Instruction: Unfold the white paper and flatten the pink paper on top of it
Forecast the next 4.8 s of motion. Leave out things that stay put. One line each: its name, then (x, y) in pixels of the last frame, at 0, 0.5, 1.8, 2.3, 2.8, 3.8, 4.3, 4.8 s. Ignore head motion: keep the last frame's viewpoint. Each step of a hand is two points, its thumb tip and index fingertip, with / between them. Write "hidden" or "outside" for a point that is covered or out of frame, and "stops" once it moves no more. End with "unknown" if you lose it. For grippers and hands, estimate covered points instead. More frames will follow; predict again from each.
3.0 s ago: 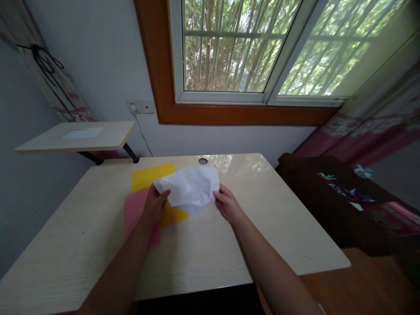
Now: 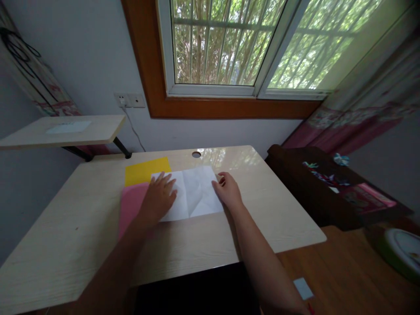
creased white paper: (186, 193) (185, 200) (180, 218) (147, 195) (143, 198) (137, 205) (128, 204) (128, 204)
pink paper: (133, 207) (133, 207) (133, 207) (133, 207) (133, 207) (133, 207) (130, 234) (74, 198)
left hand: (175, 190)/(176, 181) (184, 198)/(183, 184) (170, 191)/(169, 179) (134, 187)/(131, 189) (128, 197)/(119, 187) (133, 210)/(134, 199) (130, 210)/(116, 191) (61, 194)/(60, 199)
right hand: (214, 182)/(218, 176) (189, 193)/(188, 180) (209, 198)/(208, 185) (225, 185)/(220, 181) (223, 188)/(219, 183) (169, 212)/(163, 201) (169, 216)/(164, 204) (170, 217)/(166, 203)

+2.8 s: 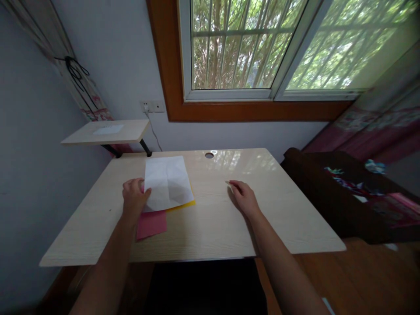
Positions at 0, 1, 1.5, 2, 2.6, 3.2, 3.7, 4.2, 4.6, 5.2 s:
pink paper: (151, 222) (151, 222) (149, 220) (111, 185) (182, 191) (181, 196) (180, 197) (184, 195) (197, 187) (189, 188)
left hand: (149, 188)/(143, 179) (153, 200)/(153, 191) (151, 200)/(140, 183) (104, 181)/(102, 185) (175, 178)/(176, 177) (177, 183)/(176, 179) (174, 181)/(175, 178) (177, 183)/(172, 172) (205, 202)/(201, 182) (177, 184)/(178, 182)
right hand: (234, 187)/(230, 182) (183, 205)/(179, 194) (183, 208)/(180, 197) (184, 209)/(181, 197) (197, 192)/(189, 191) (195, 193)/(190, 197) (192, 198)/(188, 197) (198, 194)/(195, 195) (203, 188)/(204, 190) (207, 189)/(208, 189)

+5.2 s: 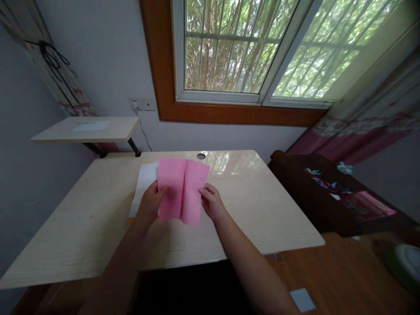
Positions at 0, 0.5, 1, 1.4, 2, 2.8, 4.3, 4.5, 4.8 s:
pink paper: (182, 190) (173, 192) (157, 191) (159, 191) (157, 192) (160, 192) (156, 203) stops
yellow paper: (132, 220) (132, 220) (132, 220) (132, 220) (132, 220) (132, 220) (173, 174) stops
left hand: (169, 186)/(170, 184) (158, 189)/(157, 178) (142, 185)/(135, 174) (163, 188)/(162, 177) (175, 192)/(173, 180) (161, 169)/(151, 162) unknown
right hand: (200, 190)/(201, 191) (201, 186)/(202, 189) (201, 186)/(201, 187) (200, 185)/(199, 186) (181, 203)/(179, 190) (181, 205)/(179, 192) (178, 207)/(181, 193) stops

